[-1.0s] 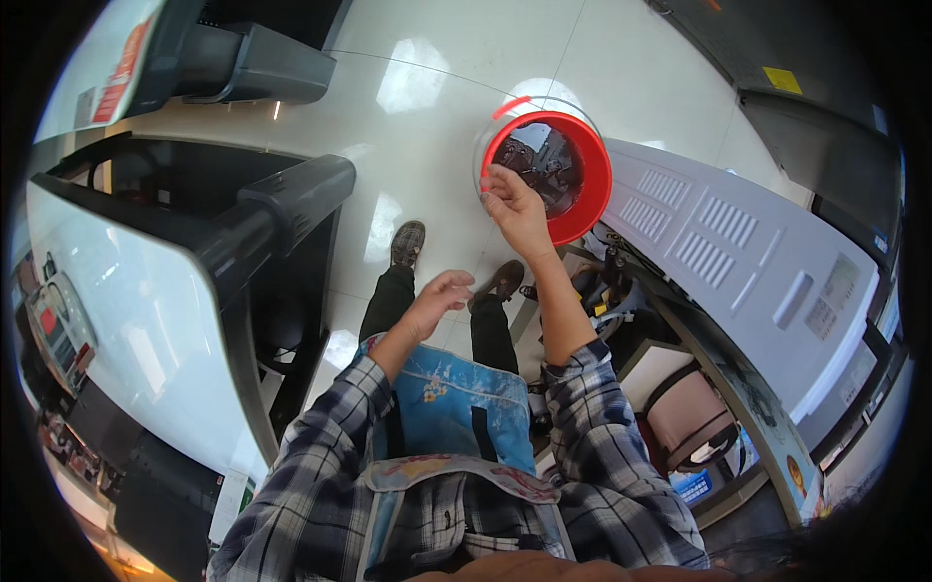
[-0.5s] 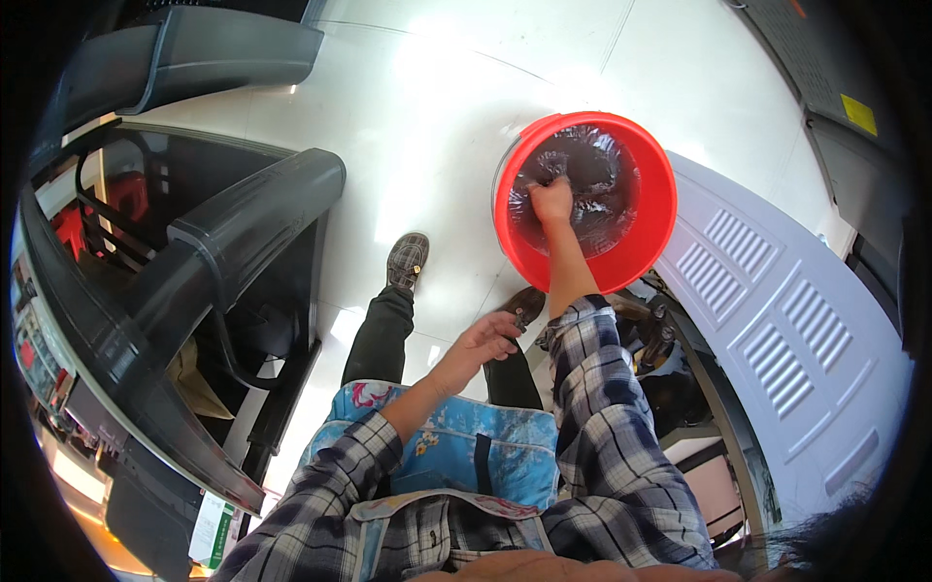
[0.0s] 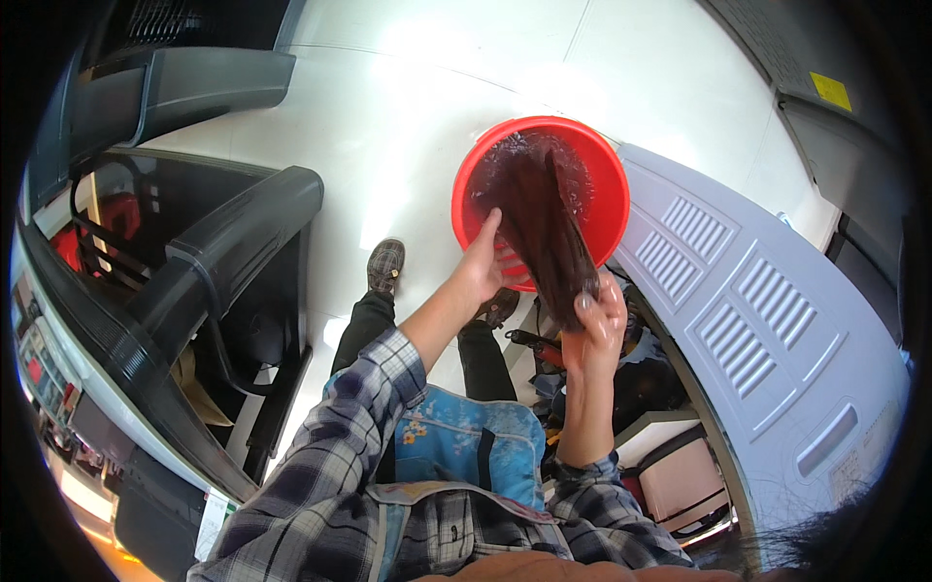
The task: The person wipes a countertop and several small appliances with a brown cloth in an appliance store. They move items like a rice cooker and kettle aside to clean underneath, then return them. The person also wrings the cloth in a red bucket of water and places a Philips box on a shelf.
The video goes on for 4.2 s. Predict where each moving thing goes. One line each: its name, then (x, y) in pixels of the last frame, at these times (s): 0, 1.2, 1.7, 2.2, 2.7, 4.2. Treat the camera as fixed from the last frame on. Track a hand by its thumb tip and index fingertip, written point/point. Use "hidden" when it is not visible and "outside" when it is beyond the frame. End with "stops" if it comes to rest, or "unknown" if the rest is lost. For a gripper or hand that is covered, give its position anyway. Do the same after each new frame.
brown cloth: (548, 233) (538, 259) (554, 259) (575, 319) (556, 213) (558, 226)
left hand: (503, 215)/(518, 227) (529, 236)/(528, 230) (558, 349)/(576, 341) (556, 232)/(572, 213) (532, 284)/(533, 257) (523, 266)/(530, 247)
right hand: (580, 296)/(584, 282) (533, 332)/(539, 321) (587, 278)/(578, 247) (617, 387)/(612, 341) (597, 260)/(604, 229) (588, 226)/(581, 200)

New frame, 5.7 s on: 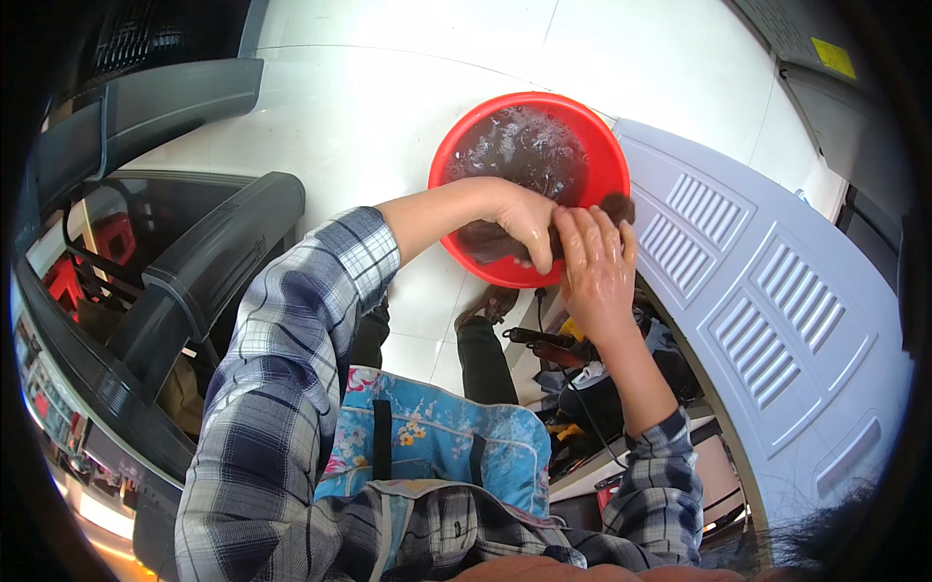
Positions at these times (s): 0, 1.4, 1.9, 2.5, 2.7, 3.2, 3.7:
brown cloth: (568, 230) (565, 225) (565, 254) (490, 327) (513, 350) (532, 299) (517, 273)
left hand: (543, 276)/(536, 264) (535, 273)/(538, 249) (547, 208)/(560, 193) (581, 239)/(577, 232) (598, 290)/(597, 272) (592, 262)/(588, 241) (566, 258)/(564, 237)
right hand: (571, 260)/(565, 214) (579, 264)/(565, 219) (549, 274)/(547, 261) (600, 265)/(549, 245) (597, 247)/(571, 235) (580, 239)/(602, 221) (543, 230)/(547, 223)

